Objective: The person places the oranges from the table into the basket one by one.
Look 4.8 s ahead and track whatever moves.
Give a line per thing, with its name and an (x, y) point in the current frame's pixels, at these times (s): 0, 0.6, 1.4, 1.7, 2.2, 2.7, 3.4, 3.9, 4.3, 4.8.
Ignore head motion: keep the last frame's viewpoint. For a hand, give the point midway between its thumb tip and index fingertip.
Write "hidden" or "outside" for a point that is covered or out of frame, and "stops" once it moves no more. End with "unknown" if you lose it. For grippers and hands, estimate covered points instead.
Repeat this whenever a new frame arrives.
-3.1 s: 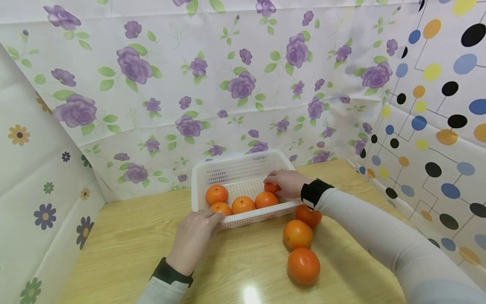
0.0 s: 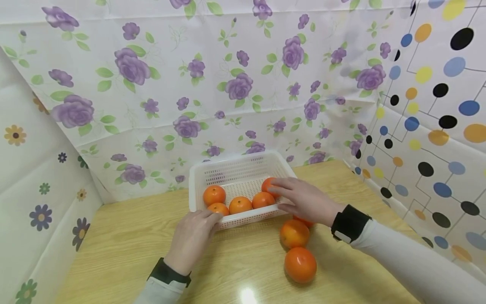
right hand: (270, 199) (273, 214) (277, 239) (279, 243) (283, 254) (286, 265) (289, 270) stops

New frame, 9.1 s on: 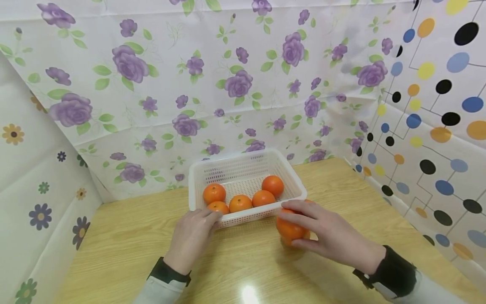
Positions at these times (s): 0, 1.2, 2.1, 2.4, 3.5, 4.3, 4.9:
orange: (292, 225) (290, 199) (288, 182) (284, 181) (285, 184) (280, 185) (280, 187)
right hand: (282, 229) (282, 205) (279, 186) (275, 184) (276, 185) (271, 186) (270, 187)

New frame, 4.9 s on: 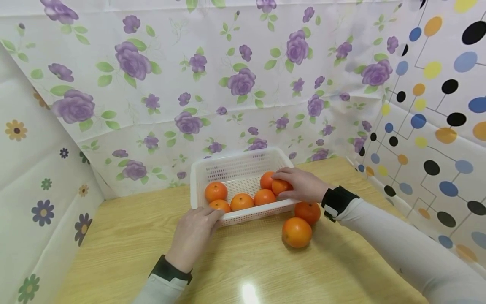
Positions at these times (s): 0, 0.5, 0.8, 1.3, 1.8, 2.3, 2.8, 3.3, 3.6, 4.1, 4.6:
orange: (269, 182) (262, 181) (244, 180) (232, 179) (239, 187) stops
orange: (282, 186) (278, 182) (266, 180) (256, 178) stops
right hand: (272, 186) (272, 184) (273, 183) (277, 188) (285, 196) (294, 203) (292, 216) (288, 227) (284, 235) (283, 241) (281, 241)

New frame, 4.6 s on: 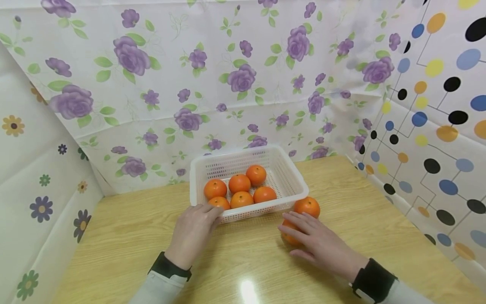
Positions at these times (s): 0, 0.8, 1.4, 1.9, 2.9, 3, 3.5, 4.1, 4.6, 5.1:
yellowish orange: (295, 231) (295, 231) (294, 230) (294, 230) (293, 231) (292, 231) (290, 229) (291, 208) (287, 193) (283, 184)
right hand: (281, 239) (281, 234) (282, 233) (283, 233) (283, 236) (282, 237) (280, 234) (281, 213) (277, 198) (273, 185)

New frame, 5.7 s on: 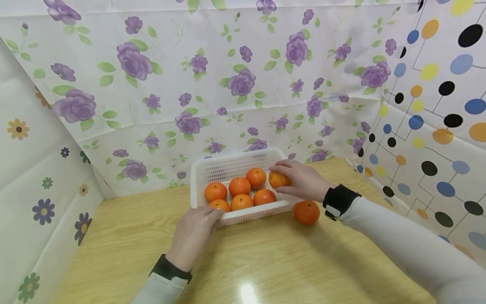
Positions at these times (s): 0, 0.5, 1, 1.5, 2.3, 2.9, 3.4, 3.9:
yellowish orange: (280, 179) (278, 178) (278, 180) (277, 181) (270, 185) stops
right hand: (270, 180) (269, 179) (268, 181) (267, 183) (268, 184) (269, 182) (276, 186) (284, 196)

